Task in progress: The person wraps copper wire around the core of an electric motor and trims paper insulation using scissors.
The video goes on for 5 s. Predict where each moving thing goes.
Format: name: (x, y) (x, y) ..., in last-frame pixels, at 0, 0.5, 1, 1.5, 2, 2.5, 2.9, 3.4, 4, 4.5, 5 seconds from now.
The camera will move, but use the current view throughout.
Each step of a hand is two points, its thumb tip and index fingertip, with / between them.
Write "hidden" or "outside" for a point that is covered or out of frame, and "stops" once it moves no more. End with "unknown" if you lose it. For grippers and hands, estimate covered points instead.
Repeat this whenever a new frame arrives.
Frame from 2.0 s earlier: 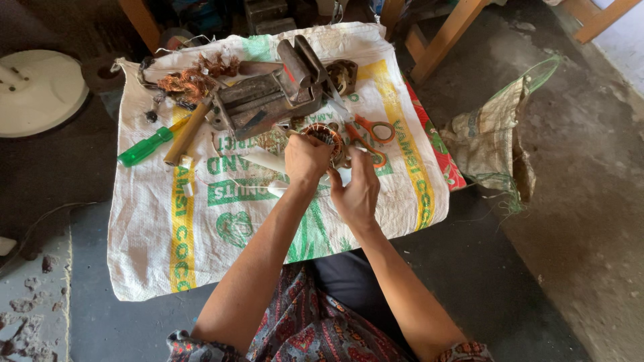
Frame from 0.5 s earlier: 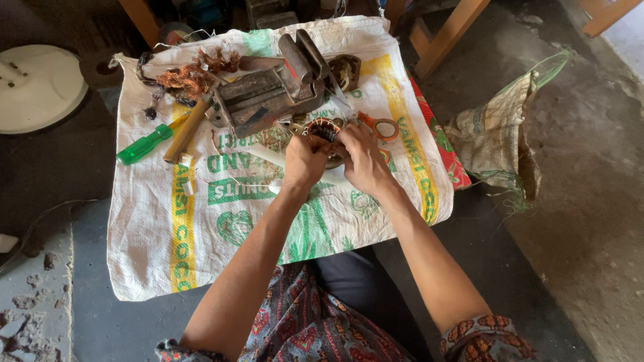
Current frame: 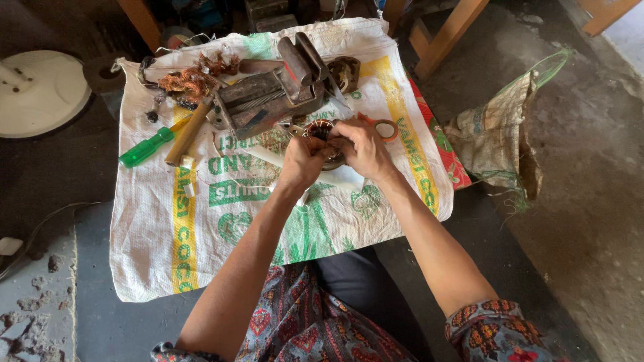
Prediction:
left hand: (328, 153)/(331, 148) (330, 152)/(331, 146) (329, 151)/(330, 148) (327, 151)/(329, 149) (325, 152)/(327, 149) (323, 148)/(325, 146) (321, 148)/(325, 147) (320, 150)/(324, 147) (316, 146)/(322, 150) (323, 147)/(323, 146) (322, 146)/(326, 146)
right hand: (344, 143)/(334, 138) (340, 140)/(332, 138) (345, 134)/(340, 120) (336, 153)/(333, 143) (337, 151)/(338, 147) (338, 147)/(334, 141) (347, 151)/(338, 141) (346, 147)/(338, 140) (347, 149)/(334, 132) (348, 148)/(339, 141) (342, 149)/(336, 145)

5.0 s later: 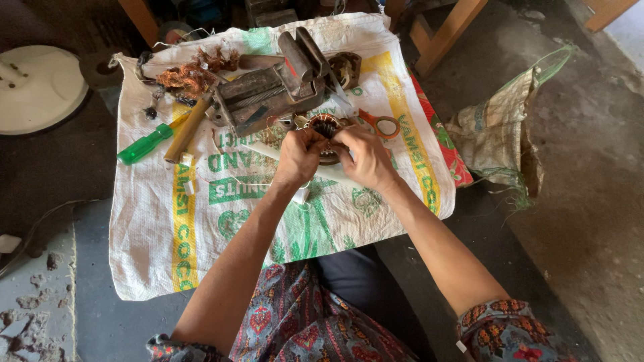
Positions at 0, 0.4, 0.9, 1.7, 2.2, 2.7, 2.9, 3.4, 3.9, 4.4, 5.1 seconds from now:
orange-handled scissors: (363, 115) (363, 115) (363, 115) (363, 115) (363, 115) (363, 115) (363, 115) (360, 115) (362, 120) (408, 164) (381, 193)
left hand: (321, 143)/(326, 143) (320, 146)/(325, 145) (321, 142)/(325, 142) (321, 144)/(325, 143) (318, 143)/(316, 147) (313, 149)/(316, 154) (319, 162)/(321, 163) (331, 164)/(320, 172) (336, 159)/(336, 160) (341, 153)/(341, 159) (325, 156)/(329, 166)
right hand: (341, 146)/(336, 142) (342, 147)/(342, 144) (343, 146)/(341, 141) (342, 144)/(339, 137) (363, 154)/(353, 153) (355, 158)/(348, 161) (334, 181)/(333, 180) (381, 137)/(375, 118) (380, 145)/(387, 112) (417, 181)/(420, 160) (403, 211)/(396, 206)

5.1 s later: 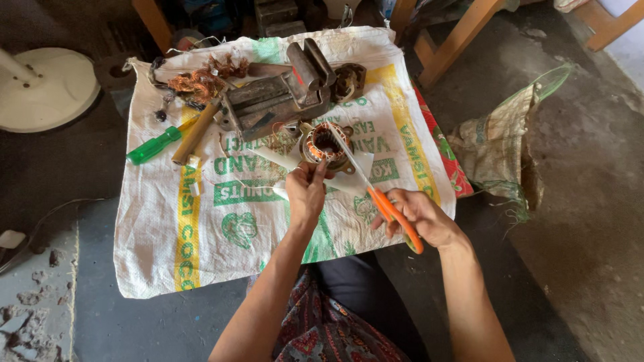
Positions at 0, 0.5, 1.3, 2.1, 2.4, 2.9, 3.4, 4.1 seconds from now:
orange-handled scissors: (375, 195) (396, 211) (388, 194) (365, 174) (359, 168) stops
right hand: (398, 218)/(392, 213) (431, 235)/(394, 219) (447, 203)/(386, 204) (398, 187)/(370, 191) (392, 173)/(363, 186) (389, 173)/(357, 187) (380, 174)/(355, 183) (385, 181)/(354, 181)

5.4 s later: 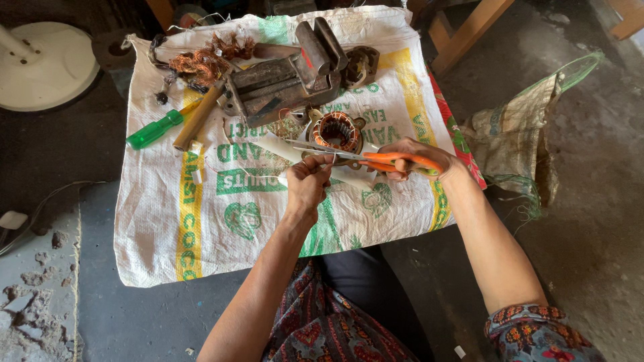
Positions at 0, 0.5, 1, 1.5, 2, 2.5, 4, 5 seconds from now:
orange-handled scissors: (366, 158) (366, 159) (365, 158) (365, 159) (365, 159) (364, 159) (382, 157) (375, 157)
white binding string: (334, 158) (335, 158) (334, 158) (335, 159) (336, 159) (336, 159) (303, 172) hidden
left hand: (330, 166)/(334, 160) (331, 167)/(335, 159) (331, 167)/(335, 160) (331, 168)/(335, 160) (332, 166)/(335, 160) (332, 167)/(336, 162) (295, 175)/(310, 172) (322, 117)/(319, 111)
right hand: (401, 154)/(375, 169) (396, 173)/(369, 167) (400, 171)/(376, 170) (396, 173)/(370, 171) (398, 172)/(371, 171) (393, 169)/(380, 172) (425, 166)/(392, 164) (348, 128)/(359, 101)

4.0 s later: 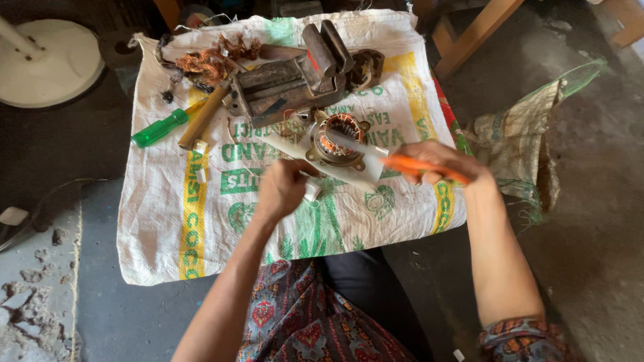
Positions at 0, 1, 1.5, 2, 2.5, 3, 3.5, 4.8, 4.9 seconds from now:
motor stator with copper windings: (339, 138) (339, 138) (334, 135) (338, 135) (346, 139) (342, 138) (344, 139) (342, 151) (342, 152)
left hand: (300, 178)/(314, 175) (327, 120)/(324, 115) (326, 128)/(326, 118) (326, 129)/(329, 119) (334, 110)/(319, 119) (334, 111)/(325, 126) (335, 111)/(323, 120) (339, 148)/(334, 131) (339, 148)/(335, 132)
right hand: (430, 169)/(396, 167) (353, 131)/(364, 105) (322, 165)/(336, 103) (326, 152)/(334, 109) (351, 105)/(347, 112) (350, 109)/(348, 116) (351, 110)/(350, 113) (337, 105)/(348, 121) (335, 103)/(349, 110)

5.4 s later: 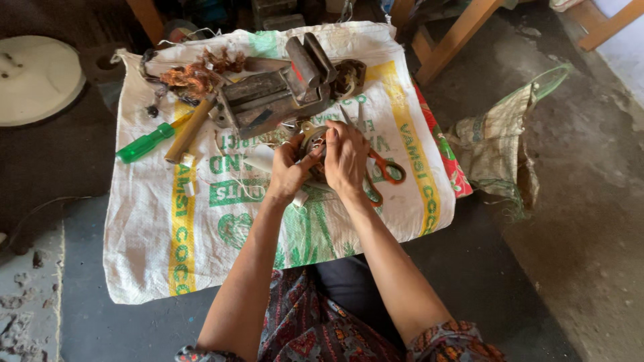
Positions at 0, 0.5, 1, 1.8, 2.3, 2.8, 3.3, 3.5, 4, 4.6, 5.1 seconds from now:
motor stator with copper windings: (318, 151) (318, 150) (318, 152) (330, 150) (327, 152) (324, 152) (324, 150) (332, 152) (330, 151) (328, 153) (333, 155)
left hand: (322, 150)/(318, 139) (323, 151)/(319, 140) (317, 153)/(317, 138) (326, 149)/(319, 138) (327, 160)/(316, 142) (324, 162)/(316, 144) (324, 160)/(317, 142) (325, 159)/(315, 140) (338, 165)/(316, 139) (336, 169)/(317, 140) (306, 139)/(310, 133)
right hand: (338, 128)/(332, 128) (326, 127)/(330, 129) (319, 127)/(330, 130) (372, 136)/(345, 116) (358, 130)/(340, 117) (355, 128)/(339, 122) (353, 127)/(339, 122) (405, 121)/(348, 112) (375, 114)/(336, 110) (355, 110)/(331, 121) (362, 127)/(354, 119)

